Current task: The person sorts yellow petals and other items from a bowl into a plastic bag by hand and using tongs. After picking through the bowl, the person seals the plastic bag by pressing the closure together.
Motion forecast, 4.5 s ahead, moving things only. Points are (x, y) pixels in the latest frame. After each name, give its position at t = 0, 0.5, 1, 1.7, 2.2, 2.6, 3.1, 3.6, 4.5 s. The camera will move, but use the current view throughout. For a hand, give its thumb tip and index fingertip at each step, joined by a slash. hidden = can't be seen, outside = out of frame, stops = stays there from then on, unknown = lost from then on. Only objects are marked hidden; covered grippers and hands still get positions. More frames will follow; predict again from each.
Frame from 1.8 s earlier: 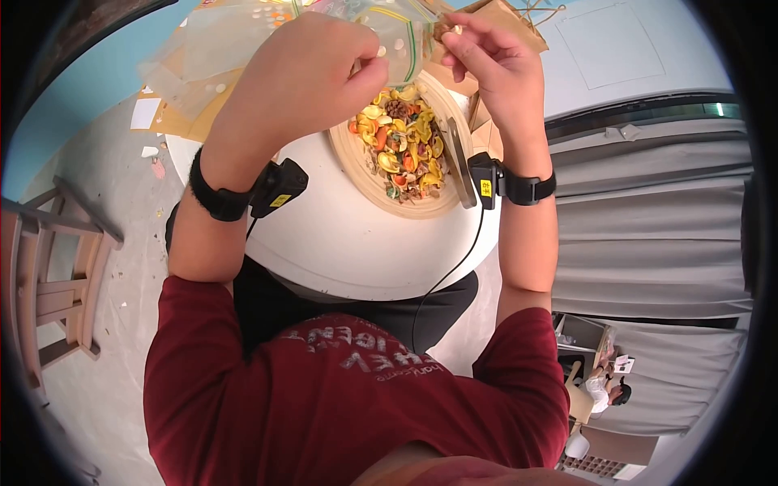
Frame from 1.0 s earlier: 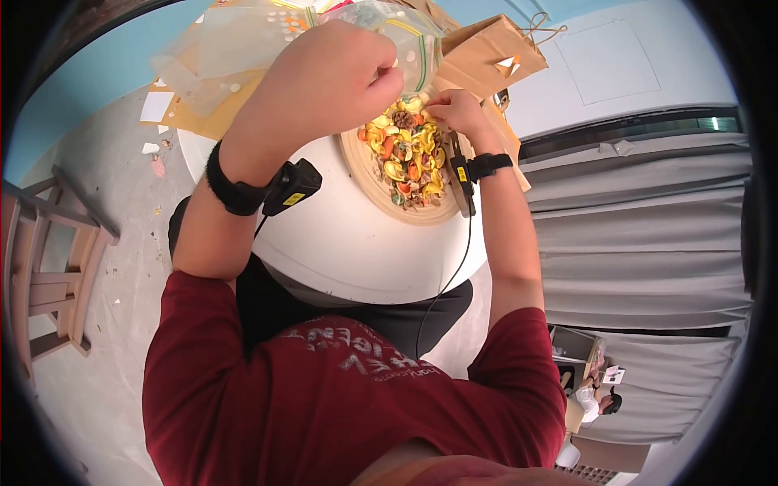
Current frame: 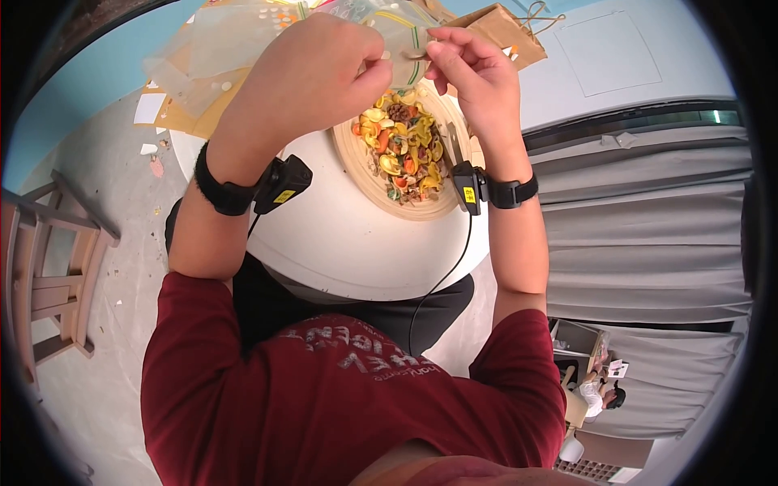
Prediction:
clear zip bag with orange dots: (387, 52) (380, 47) (378, 47) (376, 45) (380, 45) (377, 45) (368, 40) stops
left hand: (382, 63)/(351, 68) (373, 55)/(344, 58) (374, 55)/(342, 62) (373, 54)/(343, 59) (374, 56)/(345, 61) (371, 53)/(340, 58) (354, 37)/(324, 45) stops
right hand: (437, 46)/(430, 39) (409, 87)/(404, 81) (407, 86)/(405, 85) (388, 85)/(388, 75) (443, 29)/(449, 26) (436, 30)/(434, 21) (379, 97)/(375, 89) (418, 62)/(418, 58) (370, 103)/(372, 97)

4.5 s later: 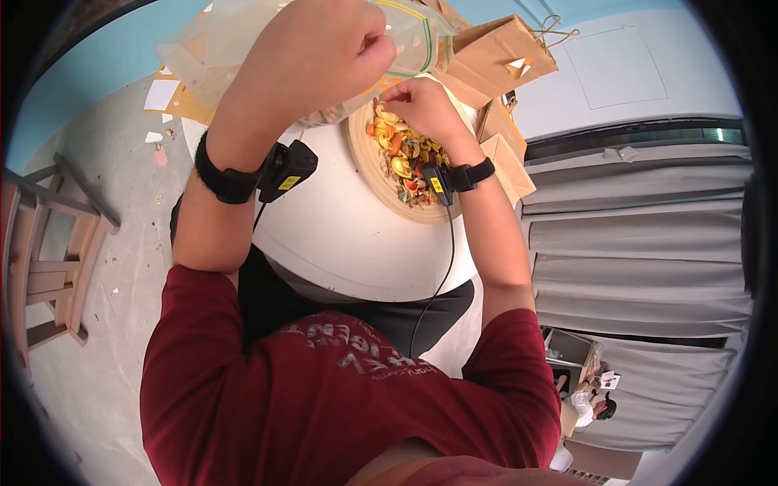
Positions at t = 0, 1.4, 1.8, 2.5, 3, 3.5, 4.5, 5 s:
left hand: (386, 41)/(356, 45) (391, 50)/(363, 54) (395, 49)/(368, 53) (397, 52)/(367, 56) stops
right hand: (386, 105)/(388, 99) (418, 127)/(414, 113) (417, 137)/(412, 126) (424, 134)/(422, 130) (414, 131)/(411, 126) (459, 88)/(457, 76) (420, 133)/(422, 129) (413, 152)/(406, 145)

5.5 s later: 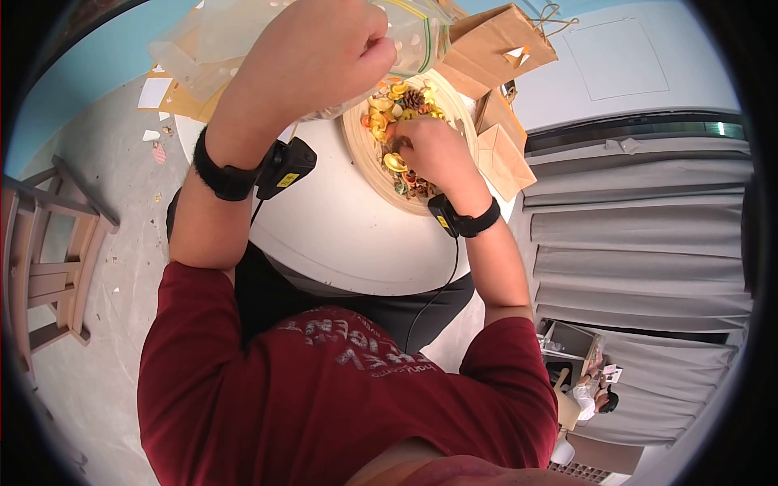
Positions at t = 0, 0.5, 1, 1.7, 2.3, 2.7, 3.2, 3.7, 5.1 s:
clear zip bag with orange dots: (399, 45) (399, 47) (398, 45) (402, 48) (403, 49) (402, 51) (404, 53) (413, 55) (421, 80)
orange dried petal: hidden hidden hidden hidden (420, 146) (423, 132) (448, 109) hidden hidden
left hand: (387, 44)/(357, 48) (390, 48)/(360, 52) (388, 45)/(356, 49) (391, 50)/(359, 54) (392, 52)/(359, 55) (392, 51)/(360, 54) (395, 57)/(365, 57) (399, 63)/(375, 63) (407, 93)/(392, 86)
right hand: (407, 145)/(398, 136) (469, 70)/(467, 68) (420, 144)/(421, 138) (469, 77)/(463, 71) (419, 155)/(414, 147) (428, 139)/(425, 132) (448, 112)/(447, 116) (457, 75)/(453, 68) (509, 109)/(510, 102)

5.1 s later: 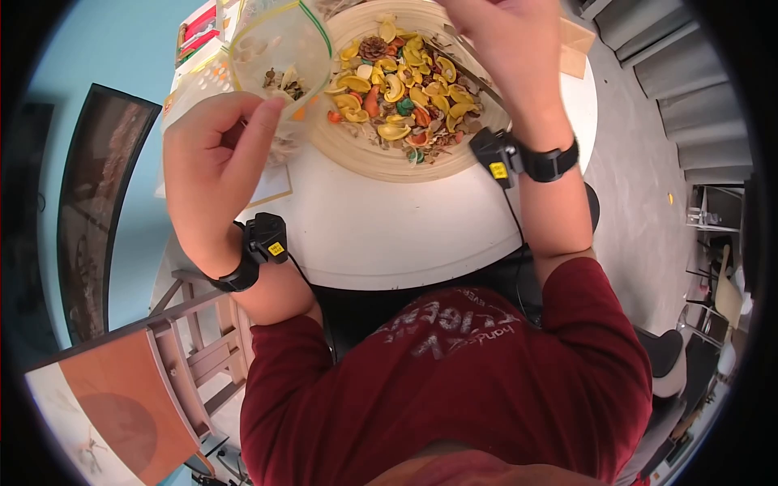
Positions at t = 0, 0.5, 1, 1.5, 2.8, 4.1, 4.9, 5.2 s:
clear zip bag with orange dots: (282, 75) (292, 72) (288, 72) (282, 76) (273, 86) stops
left hand: (277, 107)/(265, 112) (307, 130)/(286, 121) (303, 130)/(283, 123) (299, 130)/(276, 132) (284, 139)/(263, 153) (290, 143)/(266, 153) stops
right hand: outside (441, 64)/(434, 55) (431, 53)/(428, 48) (429, 64)/(419, 60) (452, 138)/(442, 129) (481, 81)/(472, 71) (413, 71)/(406, 61) (437, 141)/(426, 129)

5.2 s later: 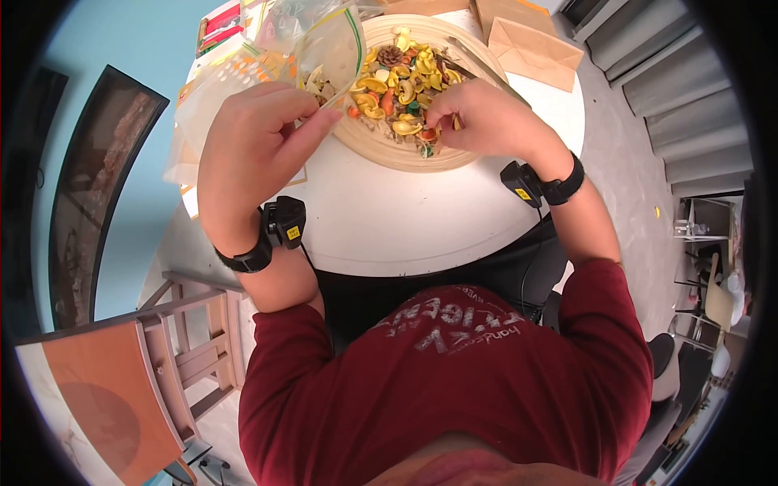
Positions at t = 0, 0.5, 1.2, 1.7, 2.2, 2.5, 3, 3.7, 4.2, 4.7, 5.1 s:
clear zip bag with orange dots: (327, 69) (329, 68) (329, 70) (327, 70) (324, 69) (299, 69) (282, 87) (295, 82) (283, 103) (337, 174) (438, 147)
left hand: (335, 116)/(308, 121) (335, 116)/(310, 120) (336, 117)/(311, 120) (335, 118)/(313, 121) (329, 124)/(307, 123) (296, 108)/(274, 115) (267, 93)/(247, 107) (293, 115)/(271, 126) (256, 116)/(240, 120) (250, 188)/(229, 184) (304, 148)/(293, 107)
right hand: (447, 136)/(438, 126) (442, 113)/(435, 102) (438, 146)/(411, 133) (438, 137)/(429, 130) (393, 48)/(390, 35) (361, 42)/(348, 34) (383, 96)/(373, 92) (385, 61)/(379, 56) (347, 35)/(327, 26) (445, 90)/(436, 57) (514, 102)/(516, 68)

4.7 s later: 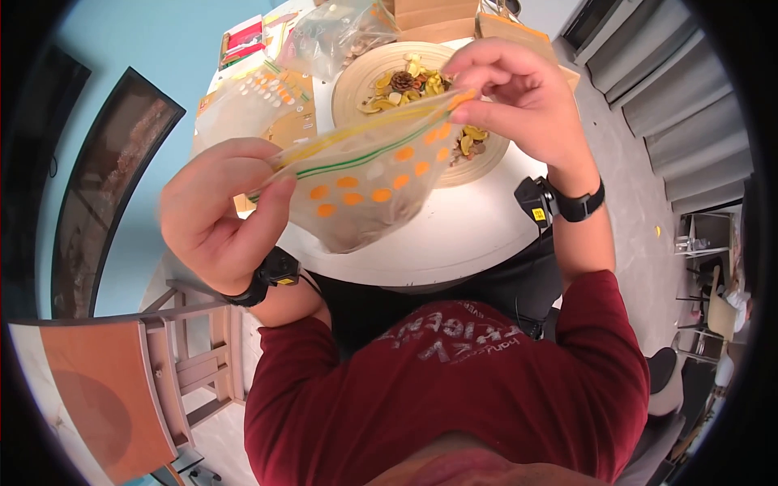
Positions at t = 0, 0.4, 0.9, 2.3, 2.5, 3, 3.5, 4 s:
clear zip bag with orange dots: (362, 176) (421, 164) (474, 180) (498, 201) (490, 195) (480, 161) (310, 21) (356, 21)
left hand: (284, 184)/(269, 176) (332, 155)/(326, 118) (406, 182)/(400, 176) (458, 214)/(445, 217) (437, 222)/(414, 230) (361, 154)/(336, 189) outside/(241, 10) (353, 19)/(342, 14)
right hand: (453, 110)/(446, 82) (511, 120)/(512, 91) (533, 147)/(522, 132) (533, 168)/(535, 155) (537, 162)/(542, 149) (528, 121)/(530, 119) (563, 127)/(562, 128) (573, 124)/(573, 123)

